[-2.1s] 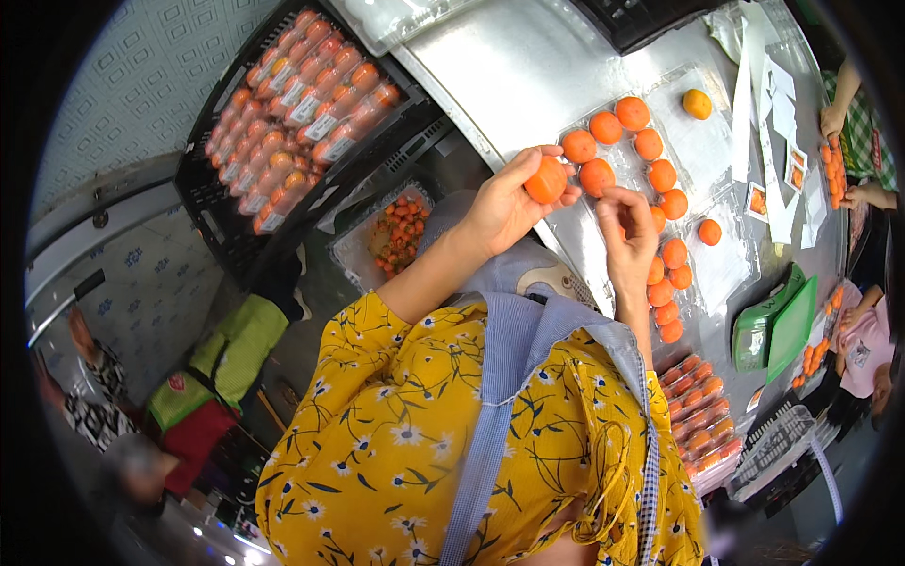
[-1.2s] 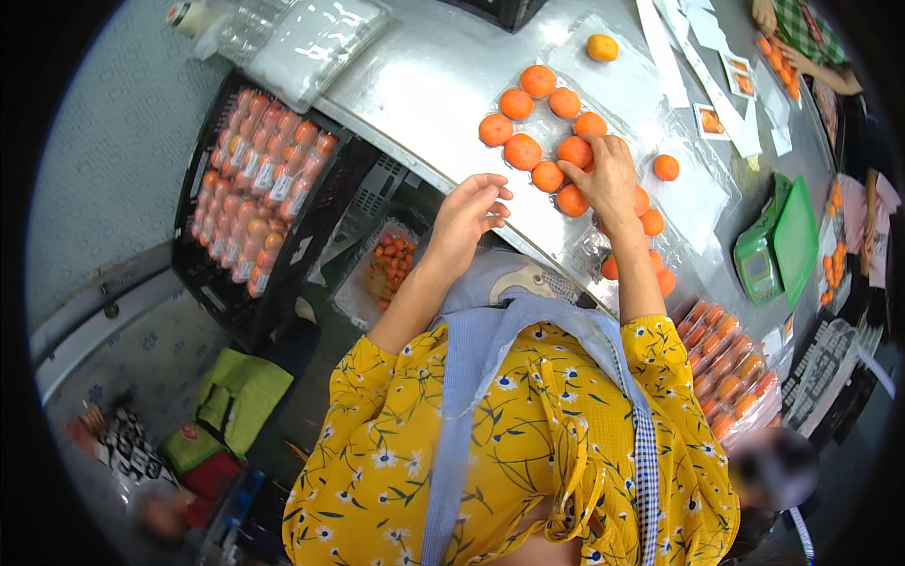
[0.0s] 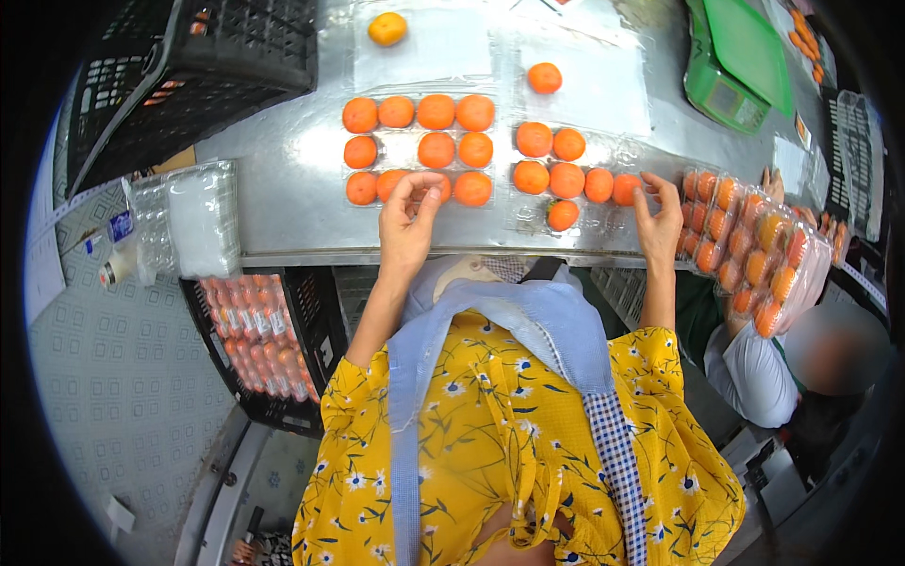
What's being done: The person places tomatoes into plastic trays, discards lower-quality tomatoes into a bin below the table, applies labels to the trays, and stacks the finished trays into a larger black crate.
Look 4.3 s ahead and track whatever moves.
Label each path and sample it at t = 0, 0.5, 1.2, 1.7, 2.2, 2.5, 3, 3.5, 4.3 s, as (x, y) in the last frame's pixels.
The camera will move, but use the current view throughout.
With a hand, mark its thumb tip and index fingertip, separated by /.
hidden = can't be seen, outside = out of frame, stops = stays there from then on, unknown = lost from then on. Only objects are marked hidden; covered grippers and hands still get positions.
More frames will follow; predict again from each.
orange round fruit with a green stem: (563, 215) (562, 215) (548, 213) (501, 215) (479, 231) (566, 208) (564, 230) (558, 292) hidden
left hand: (437, 190)/(439, 179) (455, 206)/(456, 195) (472, 224)/(472, 213) (522, 212)/(502, 190) (480, 227)/(468, 207) (443, 306)/(443, 296) (497, 318)/(493, 311) (560, 387)/(559, 385) (465, 454)/(464, 451)
right hand: (639, 190)/(645, 176) (574, 229)/(585, 200) (550, 222)/(555, 190) (512, 216)/(499, 178) (492, 233)/(471, 200) (564, 191)/(562, 152) (565, 225)/(559, 200) (484, 311)/(472, 304) (393, 439)/(387, 434)

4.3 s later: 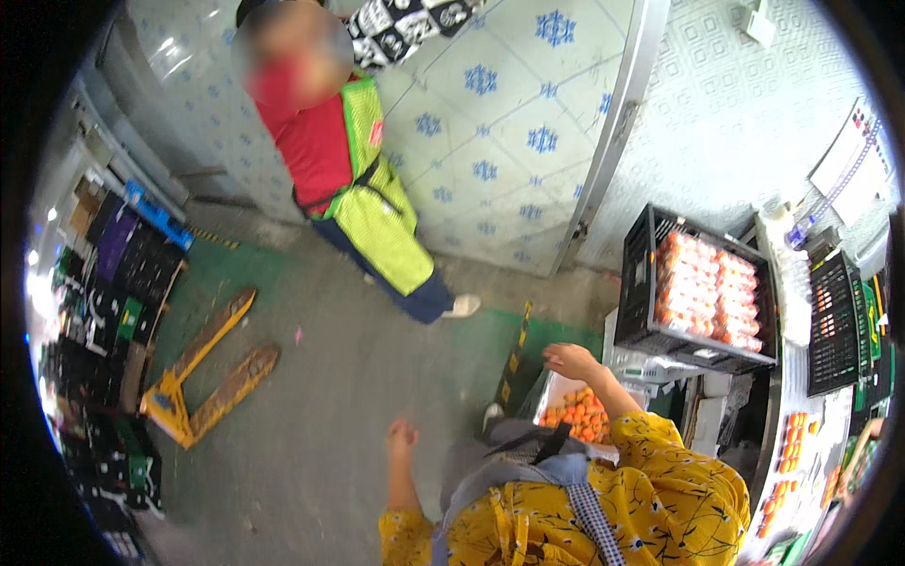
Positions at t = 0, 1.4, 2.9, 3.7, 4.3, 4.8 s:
large metal door with snowflake pattern: (488, 141) (525, 62) (507, 17) (483, 89) (412, 67) (423, 154)
left hand: (400, 425)/(402, 423) (643, 126)/(643, 108) (642, 137)/(646, 128) (541, 103)/(533, 84) (505, 113)/(484, 101) (521, 304)/(521, 302)
right hand: (546, 364)/(545, 355) (619, 95)/(622, 88) (609, 109)/(612, 105) (552, 88)/(551, 78) (552, 171)/(548, 169) (643, 341)/(640, 341)

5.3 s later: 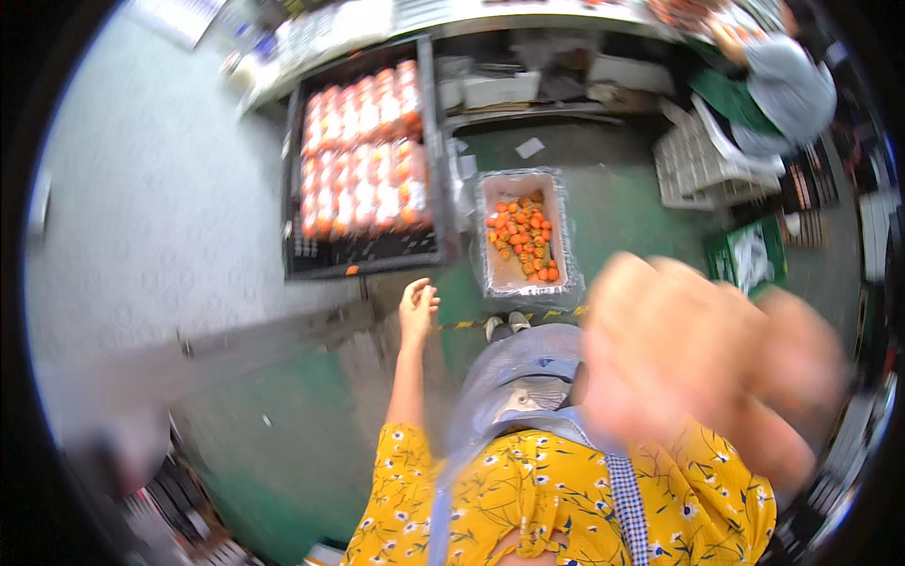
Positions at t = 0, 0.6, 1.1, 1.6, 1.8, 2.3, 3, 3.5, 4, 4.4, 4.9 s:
left hand: (428, 291)/(427, 284) (549, 254)/(545, 251) (554, 295)/(555, 293) (584, 143)/(580, 142) (595, 49)/(591, 45) (587, 22)/(581, 19) outside outside outside outside outside

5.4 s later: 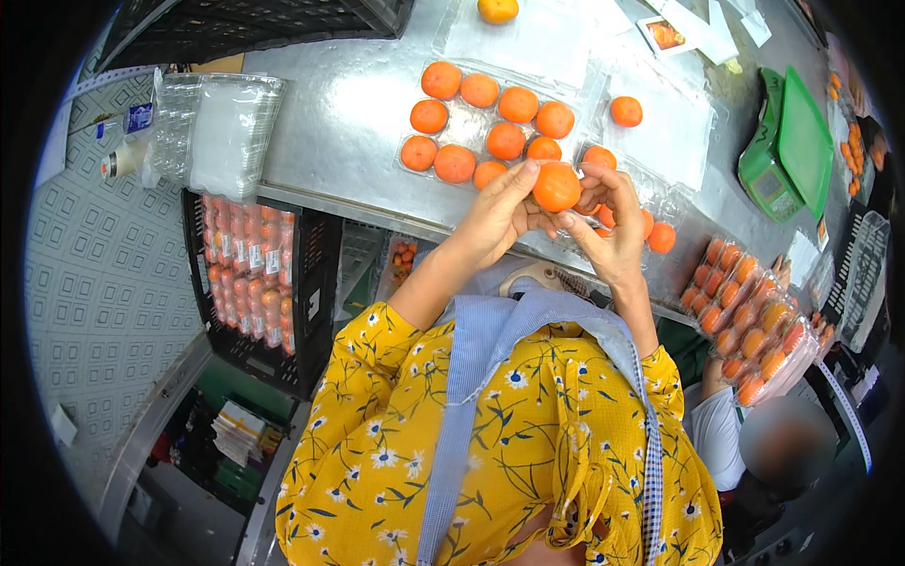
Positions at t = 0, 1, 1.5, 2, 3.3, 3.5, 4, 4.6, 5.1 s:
orange round fruit: (556, 187) (463, 124) (464, 120) (464, 120) hidden hidden hidden hidden hidden
yellow round fruit: (498, 7) (498, 7) (499, 10) (614, 15) (669, 146) stops
clear plastic clamshell tray of fruit: (486, 133) (486, 133) (486, 133) (488, 147) (492, 129) (491, 130) (810, 177) (792, 145) (791, 144)
left hand: (533, 169)/(562, 166) (394, 134)/(391, 120) (430, 47)/(426, 36) (471, 11)/(459, 8) (435, 122)/(426, 115) (430, 118)/(433, 113) (778, 107)/(761, 84) (788, 137)/(775, 126) (799, 137)/(776, 83)
right hand: (557, 216)/(583, 169) (481, 140)/(472, 113) (507, 26)/outside (606, 27)/(621, 6) (551, 169)/(563, 161) (547, 169)/(544, 174) (838, 279)/(830, 236) (816, 187)/(810, 183) (822, 185)/(812, 180)

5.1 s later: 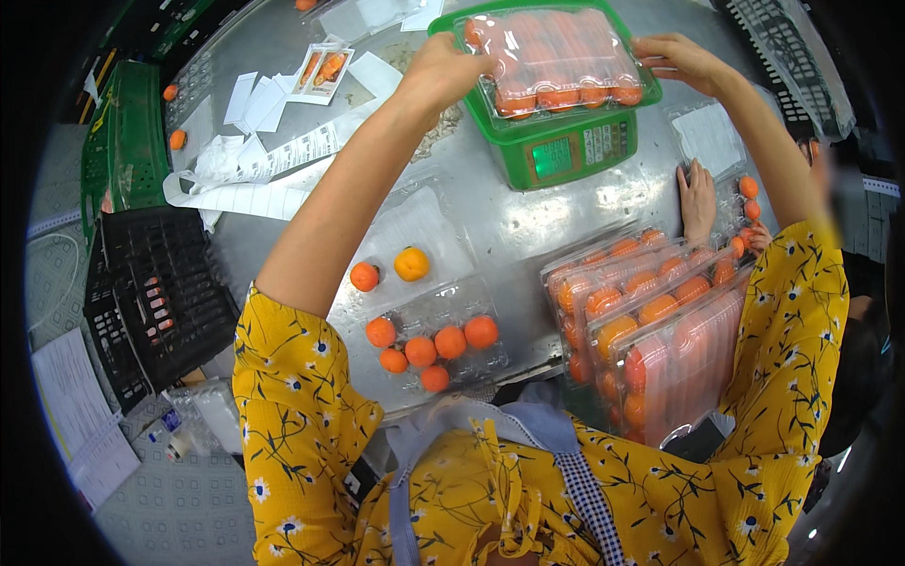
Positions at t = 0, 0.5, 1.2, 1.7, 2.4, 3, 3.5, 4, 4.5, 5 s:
clear plastic clamshell tray of fruit: (552, 61) (551, 61) (403, 141) (290, 359) (294, 354) (293, 354) (294, 352) (296, 352) (285, 359) (285, 359)
fruit picture label sticker: hidden hidden hidden hidden hidden hidden hidden hidden (377, 156) (333, 178)
left hand: (507, 70)/(452, 46) (508, 64)/(481, 69) (345, 185)/(336, 158) (285, 362)/(278, 346) (310, 382)/(320, 376) (314, 380)/(323, 377) (279, 362)/(288, 363) (286, 374)/(291, 378) (278, 376)/(277, 365) (256, 379)/(244, 370)
right hand: (632, 44)/(632, 48) (621, 42)/(625, 58) (507, 66)/(518, 74) (312, 331)/(330, 305) (347, 360)/(351, 359) (348, 360)/(352, 360) (349, 320)/(363, 310) (351, 337)/(362, 332) (379, 162)/(388, 144) (338, 200)/(341, 193)

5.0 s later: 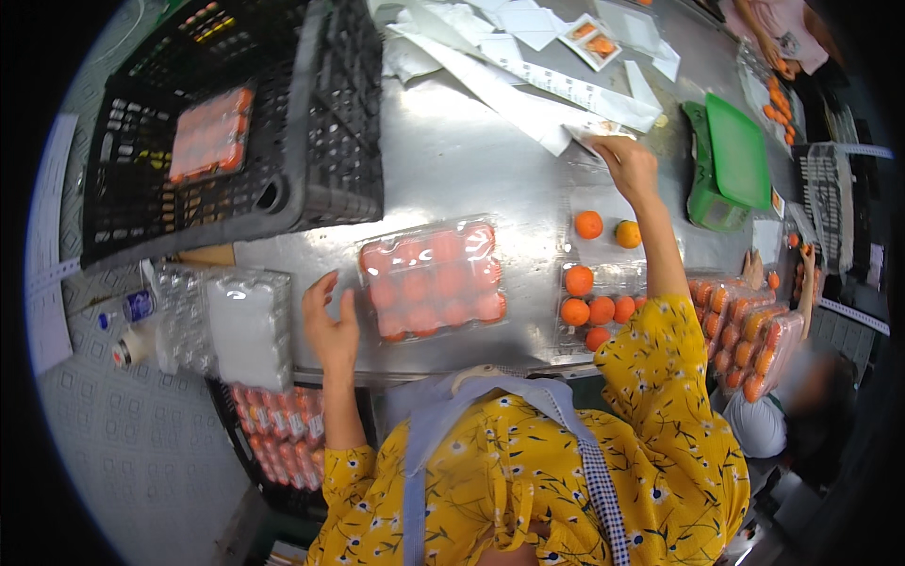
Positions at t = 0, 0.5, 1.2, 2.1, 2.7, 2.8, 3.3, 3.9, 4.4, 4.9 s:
fruit picture label sticker: (600, 134) (460, 281) (442, 337) (444, 336) (445, 344) (443, 337) (433, 358) (441, 296) (439, 279) (430, 280)
white label backing paper: hidden hidden hidden hidden hidden hidden (432, 308) (342, 337) stops
left hand: (350, 292)/(335, 274) (413, 272)/(389, 231) (429, 300)/(442, 307) (426, 311)/(442, 333) (423, 311)/(433, 338) (421, 313)/(434, 336) (387, 298)/(410, 311) (410, 305)/(394, 299) (407, 286)/(402, 290) (405, 288)/(395, 291)
right hand: (592, 152)/(594, 149) (506, 300)/(495, 297) (454, 320)/(449, 310) (447, 320)/(444, 320) (450, 322)/(449, 320) (449, 321)/(448, 319) (452, 329)/(454, 329) (477, 286)/(483, 281) (469, 261)/(479, 250) (467, 263)/(475, 254)

